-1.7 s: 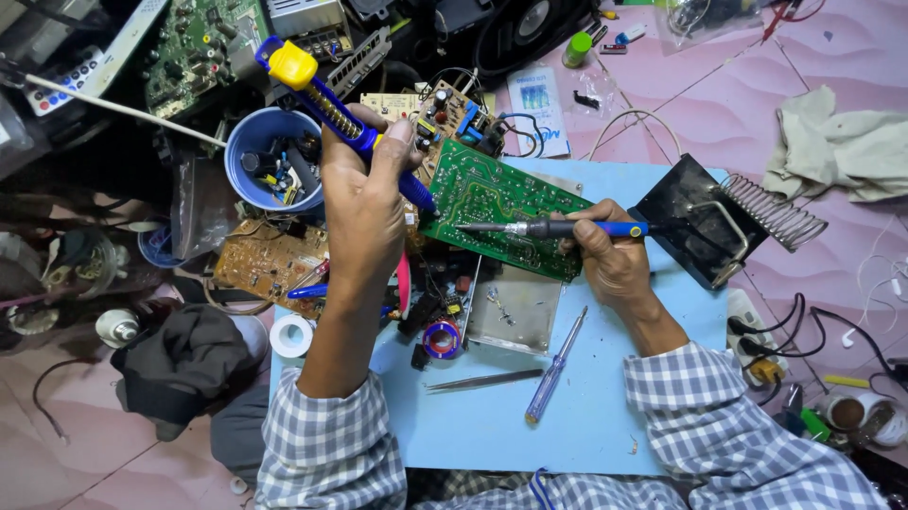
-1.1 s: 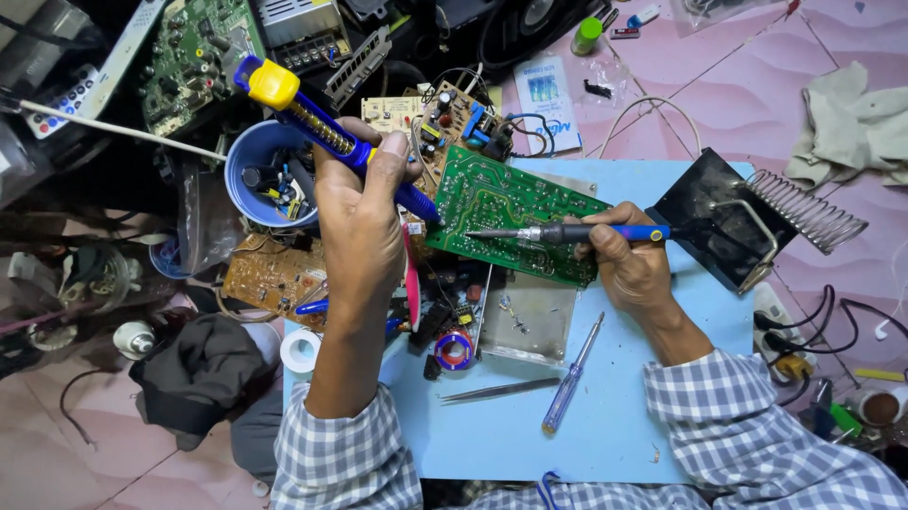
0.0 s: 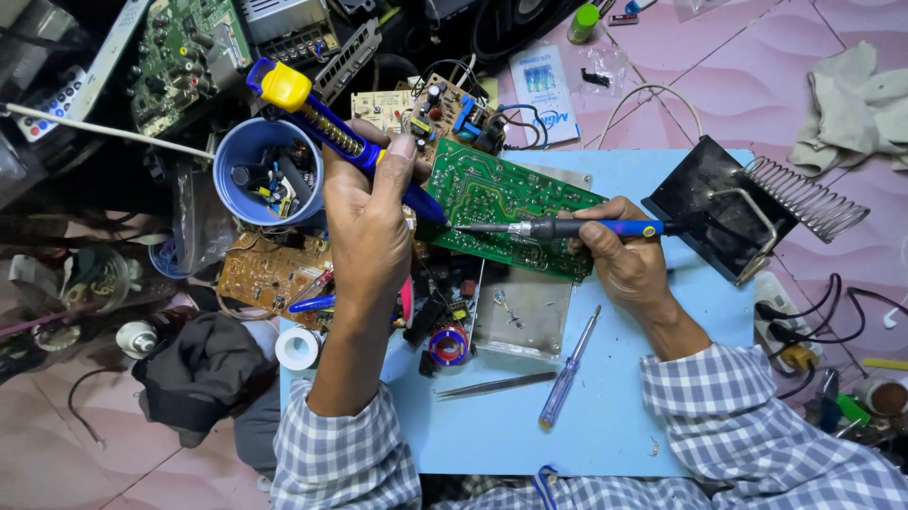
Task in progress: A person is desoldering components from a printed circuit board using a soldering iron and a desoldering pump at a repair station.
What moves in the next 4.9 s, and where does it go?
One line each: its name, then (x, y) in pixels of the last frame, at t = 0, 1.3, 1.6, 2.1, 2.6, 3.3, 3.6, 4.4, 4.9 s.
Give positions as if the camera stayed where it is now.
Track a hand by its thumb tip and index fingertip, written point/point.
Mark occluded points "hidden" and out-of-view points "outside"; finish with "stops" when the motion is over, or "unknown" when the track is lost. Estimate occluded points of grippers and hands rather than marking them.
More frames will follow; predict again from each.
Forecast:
blue and yellow desoldering pump: (348, 143) (257, 156) (226, 163) (350, 148) (348, 157) (376, 169) (373, 178) (328, 163) (293, 156)
left hand: (405, 141)/(382, 136) (188, 158)/(285, 146) (223, 161)/(255, 169) (404, 145)/(384, 141) (406, 149)/(387, 149) (435, 166)/(418, 169) (430, 174)/(413, 177) (369, 142)/(351, 138) (339, 138)/(313, 133)

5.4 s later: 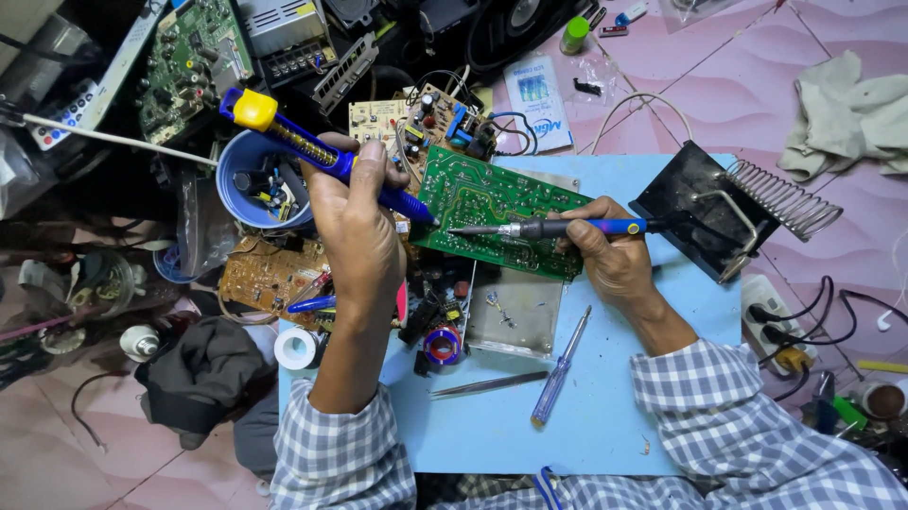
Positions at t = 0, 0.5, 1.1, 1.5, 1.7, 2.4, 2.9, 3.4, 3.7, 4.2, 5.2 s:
blue and yellow desoldering pump: (331, 160) (332, 160) (360, 171) (302, 161) (240, 166) (363, 161) (380, 167) (283, 162) (364, 164) (388, 186) (395, 193)
blue and black soldering iron: (550, 228) (549, 227) (551, 229) (548, 228) (548, 228) (548, 228) (547, 228) (551, 229) (551, 227) (555, 235) (533, 302)
left hand: (369, 146)/(353, 142) (378, 149)/(356, 141) (410, 165)/(391, 158) (316, 149)/(337, 145) (188, 163)/(263, 166) (416, 169)/(397, 152) (429, 174)/(413, 168) (340, 148)/(313, 138) (405, 173)/(392, 168) (412, 205)/(401, 208) (407, 211)/(408, 217)
right hand: (573, 227)/(570, 219) (572, 221)/(566, 218) (567, 226)/(563, 216) (568, 227)/(564, 216) (570, 229)/(567, 219) (565, 223)/(561, 216) (565, 224)/(562, 215) (568, 219)/(563, 215) (572, 218)/(566, 217) (560, 236)/(560, 223) (535, 320)/(542, 308)

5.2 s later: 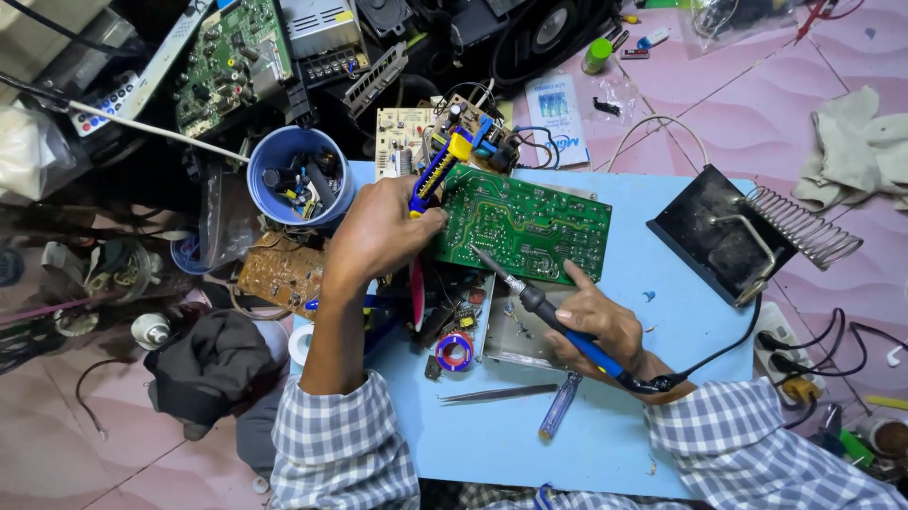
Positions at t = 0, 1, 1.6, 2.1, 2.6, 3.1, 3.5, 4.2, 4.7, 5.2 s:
blue and yellow desoldering pump: (423, 198) (423, 200) (420, 199) (331, 142) (317, 164) (365, 154) (397, 161) (444, 182) (462, 189) (490, 196)
left hand: (433, 216)/(433, 222) (437, 217)/(429, 223) (437, 216)/(429, 224) (363, 129)/(354, 112) (286, 123)/(344, 163) (415, 153)/(401, 139) (444, 161)/(430, 156) (484, 195)/(473, 174) (501, 203)/(491, 187) (519, 212)/(510, 201)

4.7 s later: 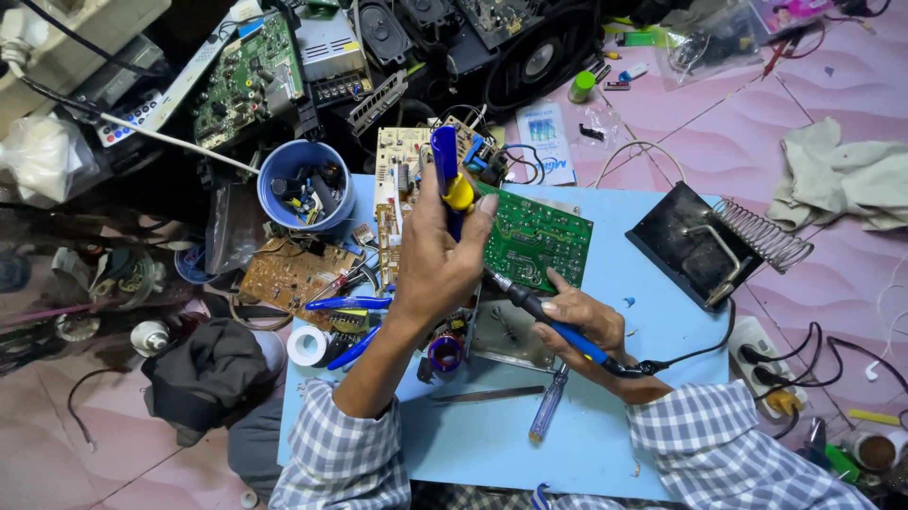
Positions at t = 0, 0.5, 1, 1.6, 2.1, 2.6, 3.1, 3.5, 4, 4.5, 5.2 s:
blue and yellow desoldering pump: (453, 190) (478, 198) (457, 190) (307, 156) (398, 186) (405, 197) (405, 197) (407, 195) (399, 192) (302, 199) (320, 229)
blue and black soldering iron: (541, 310) (542, 312) (541, 312) (540, 308) (547, 291) (552, 286) (551, 286) (552, 288) (596, 273) (639, 248) (628, 256)
green printed circuit board: (512, 235) (512, 235) (512, 235) (512, 235) (508, 232) (508, 230) (507, 231) (507, 230) (499, 232) (442, 215) (513, 216)
left hand: (487, 203)/(478, 189) (503, 212)/(496, 203) (487, 204)/(483, 195) (350, 144)/(344, 144) (426, 205)/(411, 203) (428, 221)/(426, 219) (424, 223)/(427, 215) (430, 220)/(429, 216) (428, 202)/(420, 211) (351, 206)/(343, 209) (375, 234)/(372, 225)
right hand: (540, 329)/(542, 313) (539, 330)/(542, 312) (539, 328)/(539, 309) (540, 329)/(545, 312) (549, 308)/(555, 288) (555, 293)/(560, 277) (554, 297)/(560, 284) (554, 298)/(560, 285) (604, 289)/(613, 275) (650, 276)/(660, 254) (626, 260)/(636, 245)

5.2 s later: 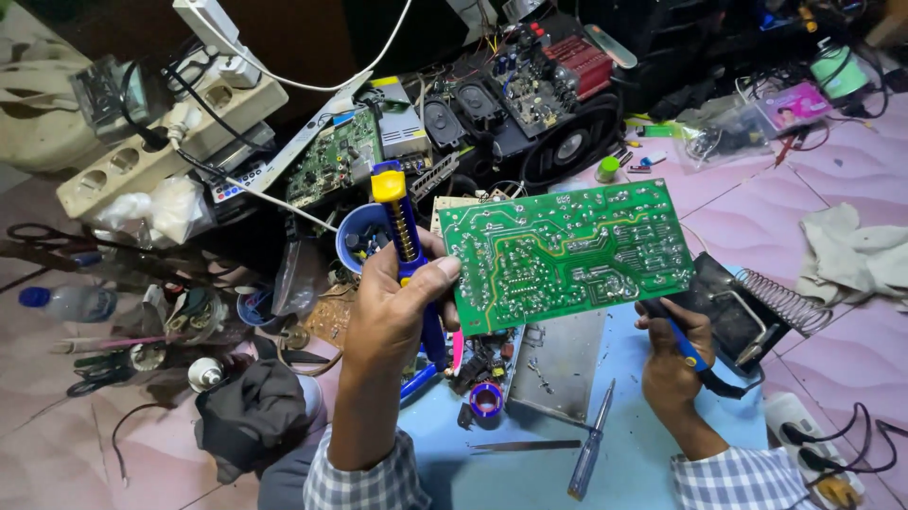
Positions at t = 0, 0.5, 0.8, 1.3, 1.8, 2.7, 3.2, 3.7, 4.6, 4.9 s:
blue and yellow desoldering pump: (410, 261) (414, 262) (417, 264) (418, 263) (420, 262) (417, 263) (418, 264) (420, 261) (420, 256) (429, 259)
blue and black soldering iron: (658, 312) (657, 314) (663, 320) (666, 330) (664, 329) (652, 315) (661, 328) (676, 349) (658, 324) (668, 326)
green printed circuit board: (565, 256) (576, 256) (587, 261) (596, 267) (591, 266) (567, 262) (580, 269) (586, 279) (576, 261) (583, 263)
left hand: (453, 266)/(448, 261) (458, 267)/(453, 262) (462, 269)/(459, 261) (461, 267)/(460, 260) (463, 268)/(462, 261) (462, 271)/(462, 265) (463, 273)/(462, 267) (463, 268)/(463, 264) (466, 263)/(465, 256) (473, 262)/(472, 255)
right hand: (657, 315)/(665, 302) (654, 317)/(662, 304) (648, 314)/(651, 316) (659, 310)/(666, 312) (638, 311)/(648, 318) (644, 313)/(649, 305) (646, 319)/(656, 321) (647, 320)/(650, 335) (640, 318)/(648, 322) (645, 317)/(650, 322)

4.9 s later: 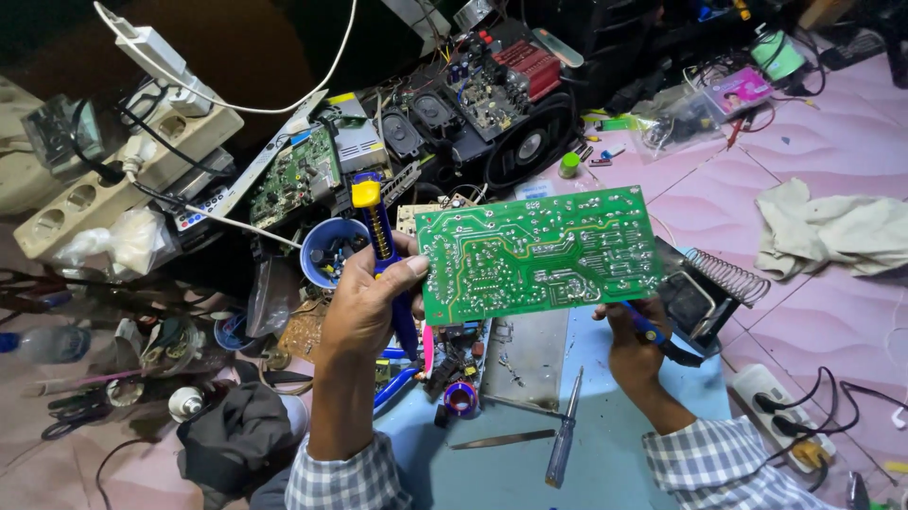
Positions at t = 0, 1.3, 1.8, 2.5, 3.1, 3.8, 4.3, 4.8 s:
blue and yellow desoldering pump: (387, 264) (435, 295) (453, 354) (437, 355) (446, 338) stops
blue and black soldering iron: (629, 309) (621, 250) (621, 237) stops
green printed circuit board: (539, 255) (524, 287) (519, 281) (518, 286) stops
clear blue tester screwdriver: (565, 429) (565, 429) (565, 429) (565, 429) (565, 429) (574, 409) (577, 422) (577, 422)
left hand: (425, 262)/(425, 256) (450, 296)/(447, 290) (445, 371)/(441, 350) (434, 361)/(416, 328) (442, 342)/(418, 315) (565, 437)/(547, 443) (486, 431)/(491, 429) (448, 345)/(418, 318)
right hand: (606, 302)/(612, 307) (616, 255)/(624, 238) (584, 240)/(622, 218) (582, 242)/(619, 224) (587, 248)/(617, 226) stops

